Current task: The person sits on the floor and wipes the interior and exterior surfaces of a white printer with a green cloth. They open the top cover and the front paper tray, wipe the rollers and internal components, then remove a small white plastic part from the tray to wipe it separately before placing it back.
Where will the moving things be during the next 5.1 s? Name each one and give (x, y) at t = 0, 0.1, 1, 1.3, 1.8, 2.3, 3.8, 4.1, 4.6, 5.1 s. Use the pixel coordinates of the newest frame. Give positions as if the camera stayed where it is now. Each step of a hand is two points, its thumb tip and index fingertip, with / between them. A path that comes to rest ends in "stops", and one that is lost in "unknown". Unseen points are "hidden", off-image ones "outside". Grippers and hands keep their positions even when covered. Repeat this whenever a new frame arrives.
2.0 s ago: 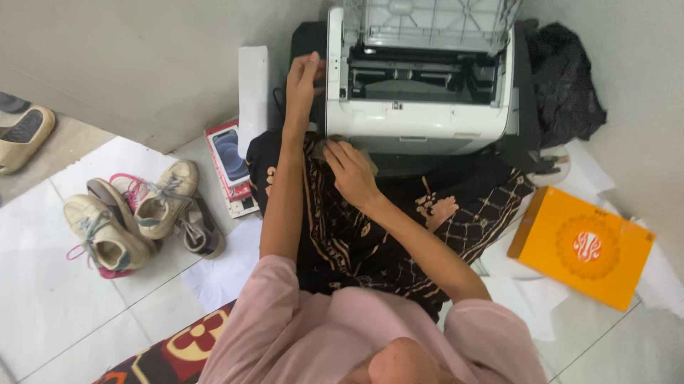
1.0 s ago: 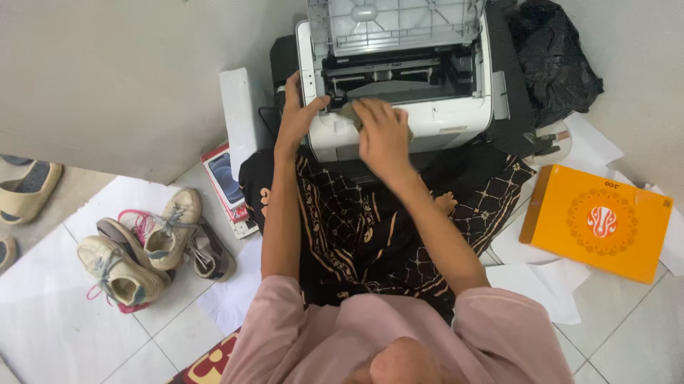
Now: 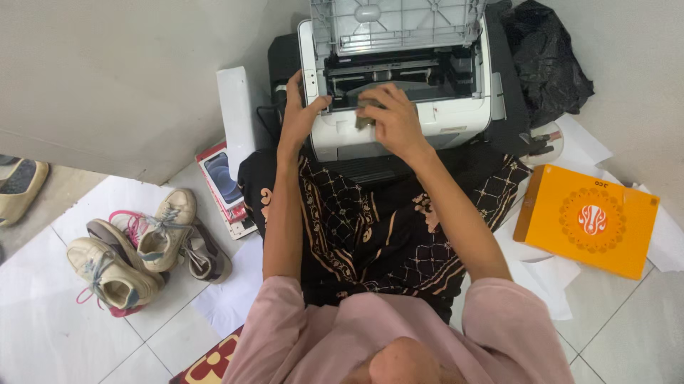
olive green cloth: (367, 112) (376, 109) (369, 115) (372, 106) (374, 118) (383, 111) (375, 121) (373, 112) stops
right hand: (380, 115)/(367, 117) (387, 107)/(377, 109) (375, 127)/(371, 120) (379, 100)/(363, 98) (362, 128)/(362, 116) (370, 103)/(370, 87) (366, 115)/(364, 104) (366, 101)/(364, 89) (374, 95)/(371, 83) (371, 105)/(366, 94)

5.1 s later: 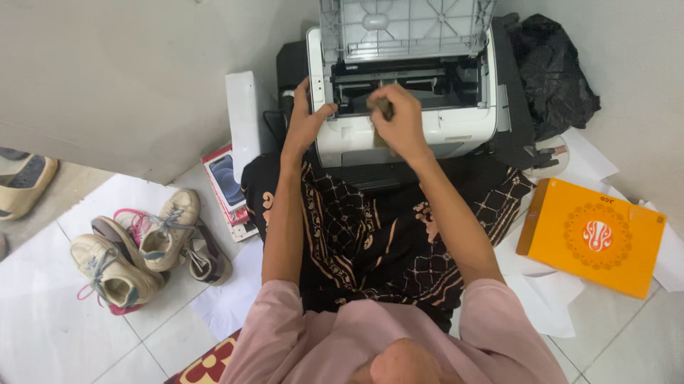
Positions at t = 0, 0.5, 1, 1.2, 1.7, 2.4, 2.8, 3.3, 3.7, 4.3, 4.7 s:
olive green cloth: (383, 117) (373, 132) (360, 126) (355, 124) (348, 131) (358, 123) (354, 133) (373, 131) (374, 130) (394, 130) (378, 124)
right hand: (376, 110)/(372, 98) (356, 120)/(352, 113) (352, 124)/(355, 94) (346, 130)/(347, 106) (346, 136)/(350, 125) (358, 133)/(354, 111) (358, 143)/(345, 138) (363, 149)/(348, 133) (361, 146)/(347, 131) (361, 143)/(345, 127) (380, 106)/(376, 99)

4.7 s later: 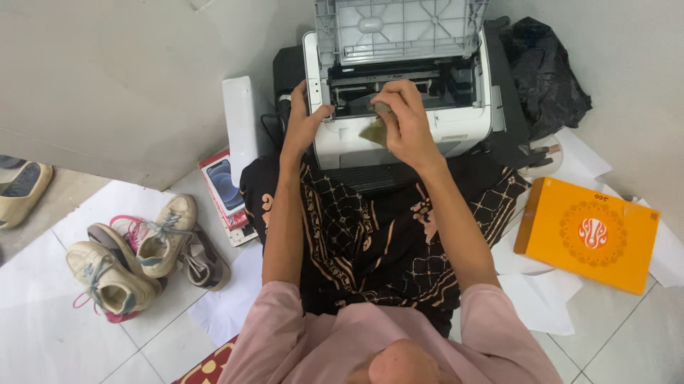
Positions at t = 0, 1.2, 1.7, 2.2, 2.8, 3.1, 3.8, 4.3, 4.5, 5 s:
olive green cloth: (377, 126) (360, 137) (388, 135) (462, 114) (407, 136) (416, 129) (452, 116) stops
left hand: (330, 108)/(309, 81) (329, 106)/(309, 79) (331, 100)/(304, 75) (366, 153)/(370, 128) (344, 161)/(343, 159) (367, 160)/(356, 132) (404, 170)/(388, 138) (422, 191)/(415, 187) (399, 159)/(382, 152) (401, 173)/(389, 170)
right hand: (379, 107)/(374, 100) (359, 145)/(345, 139) (399, 109)/(388, 101) (474, 79)/(481, 73) (375, 152)/(354, 138) (427, 110)/(424, 96) (459, 91)/(460, 76) stops

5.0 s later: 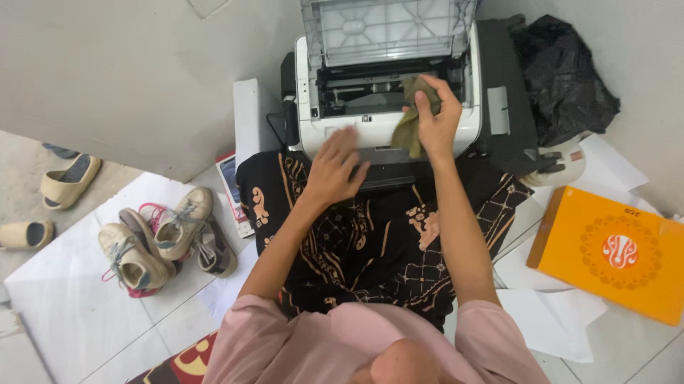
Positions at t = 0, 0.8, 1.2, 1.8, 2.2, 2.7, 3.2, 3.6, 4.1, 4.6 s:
olive green cloth: (413, 115) (422, 109) (420, 112) (420, 110) (457, 99) (422, 123) (412, 141) (447, 115) (448, 121) (447, 123)
white printer: (389, 101) (389, 101) (389, 101) (389, 101) (389, 101) (377, 97) stops
left hand: (362, 163)/(352, 160) (319, 145)/(323, 123) (309, 139)/(307, 115) (329, 162)/(319, 140) (305, 136)/(302, 130) (305, 85)/(295, 104) (310, 91)/(299, 107) (420, 156)/(407, 110) (414, 143)/(413, 121) (406, 173)/(411, 159)
right hand: (418, 90)/(416, 76) (430, 83)/(429, 70) (425, 84)/(424, 72) (426, 85)/(425, 72) (477, 68)/(475, 55) (420, 143)/(417, 116) (402, 153)/(394, 137) (456, 91)/(462, 81) (462, 94)/(467, 85) (461, 94)/(467, 84)

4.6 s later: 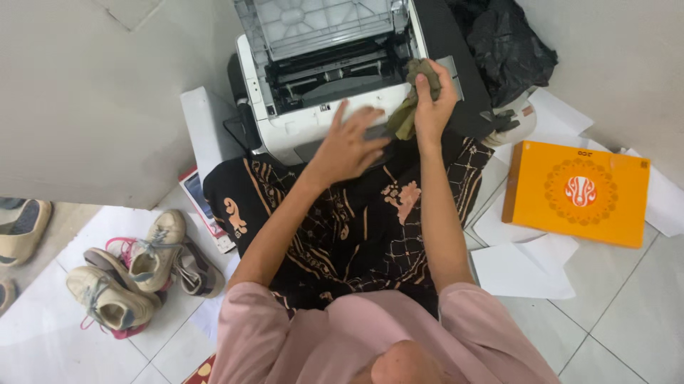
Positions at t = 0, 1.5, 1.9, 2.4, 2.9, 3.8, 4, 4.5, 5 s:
olive green cloth: (411, 100) (355, 138) (306, 141) (310, 162) (339, 152) (367, 152) (375, 160) (393, 177) (390, 119)
white printer: (338, 86) (327, 79) (326, 79) (327, 80) (329, 75) (321, 89) (328, 98) stops
grey fold-out printer paper tray: (310, 150) (310, 150) (310, 150) (310, 150) (310, 150) (330, 163) (341, 165) (347, 161) (366, 169)
left hand: (381, 157)/(384, 142) (280, 106)/(278, 112) (267, 104)/(267, 100) (258, 103)/(244, 87) (262, 87)/(260, 78) (320, 124)/(289, 105) (351, 185)/(338, 152) (358, 185)/(341, 147) (386, 193)/(363, 142)
right hand: (420, 70)/(424, 59) (374, 116)/(370, 103) (310, 143)/(299, 133) (322, 135)/(313, 126) (341, 131)/(333, 122) (358, 160)/(357, 154) (360, 171)/(359, 167) (366, 161)/(370, 156) (374, 101)/(378, 78)

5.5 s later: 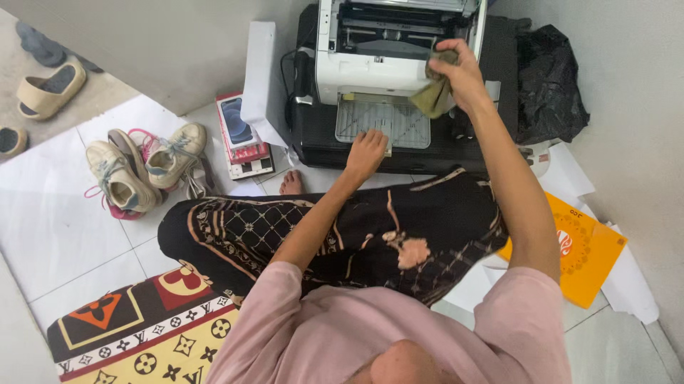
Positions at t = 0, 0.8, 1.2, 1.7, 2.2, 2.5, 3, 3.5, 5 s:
olive green cloth: (436, 90) (354, 129) (338, 120) (324, 141) (335, 108) (331, 111) (329, 115) (396, 147) (351, 133)
grey fold-out printer paper tray: (383, 125) (365, 132) stops
left hand: (383, 150)/(384, 139) (320, 144)/(311, 119) (322, 132)/(311, 121) (320, 130)/(311, 119) (314, 122)/(307, 120) (318, 124)/(307, 118) (318, 124)/(306, 114) (323, 129)/(316, 112) (319, 125)/(312, 112)
right hand: (430, 62)/(437, 46) (359, 136)/(347, 122) (349, 135)/(336, 130) (335, 146)/(328, 142) (342, 121)/(331, 104) (338, 131)/(329, 110) (345, 132)/(330, 110) (385, 136)/(396, 118) (362, 154)/(350, 136)

